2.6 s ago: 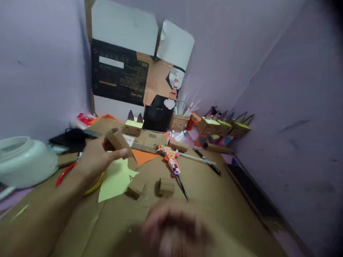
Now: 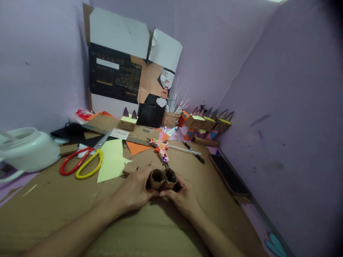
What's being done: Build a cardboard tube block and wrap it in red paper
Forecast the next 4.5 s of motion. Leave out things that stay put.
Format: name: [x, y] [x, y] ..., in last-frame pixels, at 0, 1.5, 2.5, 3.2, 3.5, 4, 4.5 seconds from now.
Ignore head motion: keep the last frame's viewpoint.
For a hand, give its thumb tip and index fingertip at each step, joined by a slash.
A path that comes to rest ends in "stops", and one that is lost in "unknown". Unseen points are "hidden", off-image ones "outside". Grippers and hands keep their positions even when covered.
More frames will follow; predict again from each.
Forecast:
long cardboard tube: [157, 179] [157, 179] [157, 170] [162, 175] [160, 174] [151, 218] [154, 215]
long cardboard tube: [170, 179] [170, 178] [181, 158] [173, 155] stops
left hand: [161, 190]/[155, 183] [156, 192]/[158, 182] [160, 168]/[157, 173] [163, 186]/[159, 170] [162, 184]/[156, 169] [157, 195]/[163, 192] [157, 215]/[150, 220]
right hand: [159, 191]/[161, 178] [164, 191]/[162, 178] [178, 162]/[175, 158] [166, 180]/[170, 164] [166, 176]/[165, 177] [156, 219]/[163, 210] [162, 214]/[164, 217]

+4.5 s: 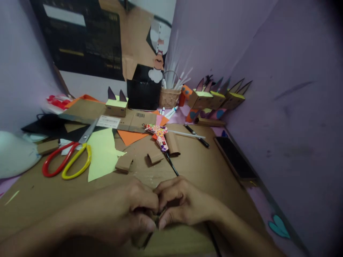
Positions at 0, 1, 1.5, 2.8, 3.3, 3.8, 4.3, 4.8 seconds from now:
long cardboard tube: [150, 230] [154, 215] [154, 215] [162, 163] [164, 171] [139, 158] [135, 180] [138, 173]
long cardboard tube: [173, 143] [173, 143] [173, 143] [173, 143] [173, 143] [173, 143] [173, 145] [157, 174]
left hand: [153, 227]/[145, 234] [152, 209]/[135, 207] [150, 212]/[136, 207] [155, 168]/[152, 167] [161, 181]/[167, 177] [140, 159]/[137, 167] [140, 173]/[125, 179] [141, 184]/[142, 165]
right hand: [158, 236]/[162, 229] [154, 218]/[175, 214] [155, 219]/[174, 216] [166, 172]/[164, 174] [166, 175]/[164, 168] [190, 154]/[182, 165] [167, 144]/[175, 135] [156, 188]/[156, 167]

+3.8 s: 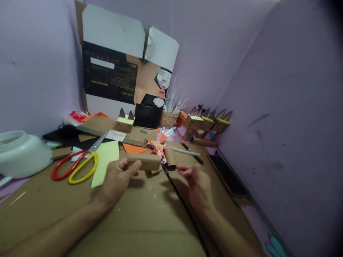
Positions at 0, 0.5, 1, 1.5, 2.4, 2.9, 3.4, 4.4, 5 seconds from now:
long cardboard tube: [144, 162] [140, 182] [142, 177] [145, 189] [145, 185] [148, 186] [144, 165] [147, 131] [147, 131]
long cardboard tube: [170, 158] [172, 158] [158, 179] [160, 186] [160, 186] [160, 186] [162, 162] [155, 131] [155, 131]
left hand: [145, 163]/[141, 172] [143, 176]/[130, 182] [143, 188]/[145, 170] [140, 207]/[148, 188] [144, 204]/[147, 187] [149, 205]/[152, 191] [149, 157]/[148, 151] unknown
right hand: [185, 163]/[179, 174] [167, 157]/[173, 150] [156, 192]/[157, 174] [151, 204]/[153, 177] [150, 200]/[150, 180] [151, 200]/[149, 178] [154, 164]/[158, 147] [169, 142]/[166, 139] [161, 163]/[158, 154]

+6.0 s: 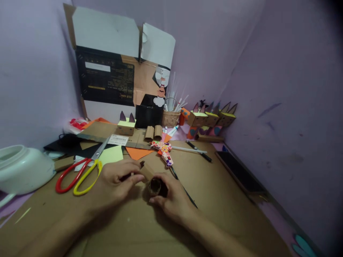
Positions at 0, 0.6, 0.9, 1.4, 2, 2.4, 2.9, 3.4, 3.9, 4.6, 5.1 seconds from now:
short cardboard tube: [146, 172] [145, 166] [151, 172] [151, 176] [149, 177] [151, 179] [154, 192] [153, 182] [147, 174] [147, 175] [144, 173]
short cardboard tube: [156, 187] [164, 174] [167, 176] [167, 179] [166, 181] [165, 181] [170, 187] [168, 182] [163, 177] [162, 177] [161, 174]
left hand: [141, 174]/[143, 178] [147, 169]/[142, 171] [148, 177]/[147, 180] [150, 180]/[152, 186] [143, 184]/[151, 186] [145, 189]/[150, 194] [148, 205]/[163, 205] [151, 191]/[158, 198] [148, 178]/[150, 187] [151, 176]/[151, 183] [151, 179]/[148, 178]
right hand: [151, 202]/[150, 180] [161, 182]/[163, 167] [158, 186]/[163, 167] [155, 194]/[160, 167] [161, 191]/[158, 170] [158, 194]/[157, 171] [159, 212]/[160, 180] [160, 189]/[158, 173] [161, 182]/[156, 169] [165, 172]/[153, 170] [159, 178]/[157, 169]

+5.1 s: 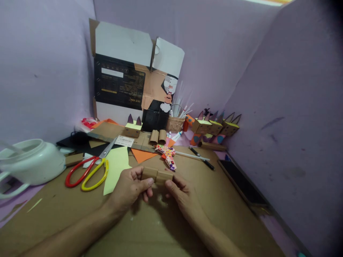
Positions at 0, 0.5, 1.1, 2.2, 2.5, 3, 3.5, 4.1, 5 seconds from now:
short cardboard tube: [150, 174] [155, 176] [156, 178] [139, 164] [140, 168] [136, 166] [132, 164] stops
short cardboard tube: [165, 177] [170, 178] [169, 179] [171, 175] [169, 177] [167, 177] [151, 178] [152, 182] [149, 178]
left hand: [157, 180]/[154, 180] [159, 178]/[158, 182] [159, 175]/[158, 183] [141, 165]/[143, 166] [142, 167]/[139, 174] [155, 182]/[156, 165] [156, 183]/[153, 166] [155, 187]/[154, 174] [152, 183]/[154, 172]
right hand: [164, 180]/[161, 172] [167, 178]/[165, 190] [170, 173]/[160, 177] [174, 171]/[166, 172] [174, 171]/[165, 174] [169, 173]/[162, 175] [185, 163]/[182, 162] [205, 149]/[202, 152] [193, 170]/[196, 180]

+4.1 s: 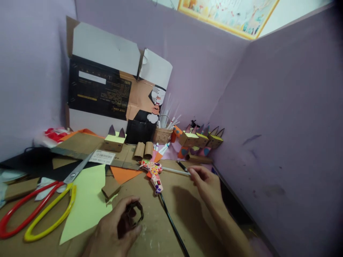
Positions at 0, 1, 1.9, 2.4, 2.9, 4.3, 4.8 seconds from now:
short cardboard tube: [133, 214] [130, 207] [132, 200] [130, 198] [132, 201] [132, 196] [132, 197]
colorful patterned hot glue gun: [153, 171] [153, 171] [152, 170] [172, 178] [198, 186] [165, 209] [165, 210]
left hand: [136, 221]/[137, 201] [133, 215]/[137, 198] [135, 210]/[137, 193] [136, 207]/[137, 191] [137, 210]/[138, 192] [132, 204]/[138, 190] [132, 204]/[138, 190]
right hand: [194, 168]/[191, 170] [182, 194]/[185, 204] [147, 179]/[153, 180] [178, 186]/[178, 184] [207, 209]/[185, 191] [164, 233]/[158, 231] [164, 233]/[160, 235]

